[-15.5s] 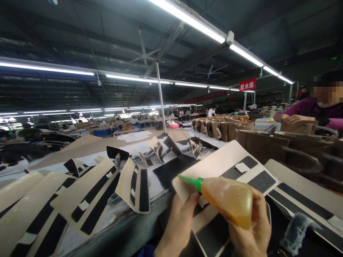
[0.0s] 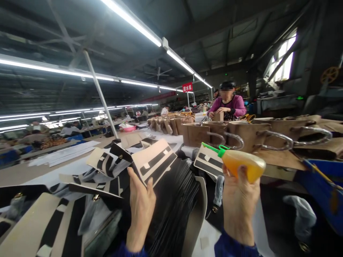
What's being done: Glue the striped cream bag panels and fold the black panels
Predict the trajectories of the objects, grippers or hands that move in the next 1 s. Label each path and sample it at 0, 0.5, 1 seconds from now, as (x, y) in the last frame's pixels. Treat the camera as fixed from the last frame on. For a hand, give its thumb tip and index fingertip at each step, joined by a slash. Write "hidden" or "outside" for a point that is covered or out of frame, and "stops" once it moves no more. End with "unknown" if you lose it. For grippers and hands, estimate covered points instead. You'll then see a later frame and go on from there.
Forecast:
glue bottle with green nozzle: (241, 163) (219, 159) (241, 164)
left hand: (152, 176)/(133, 167) (173, 213)/(177, 196) (201, 219)/(204, 212)
right hand: (242, 163)/(249, 159) (228, 160)/(223, 157) (250, 163)/(245, 158)

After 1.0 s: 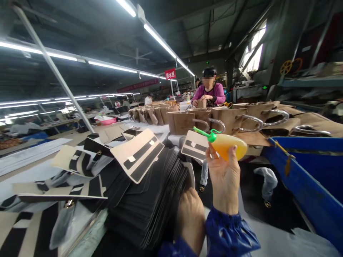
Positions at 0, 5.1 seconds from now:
glue bottle with green nozzle: (226, 146) (137, 202)
striped cream bag panel: (189, 178) (138, 193)
left hand: (190, 200)/(192, 193) (95, 227)/(102, 221)
right hand: (235, 144)/(229, 140) (127, 215)/(148, 184)

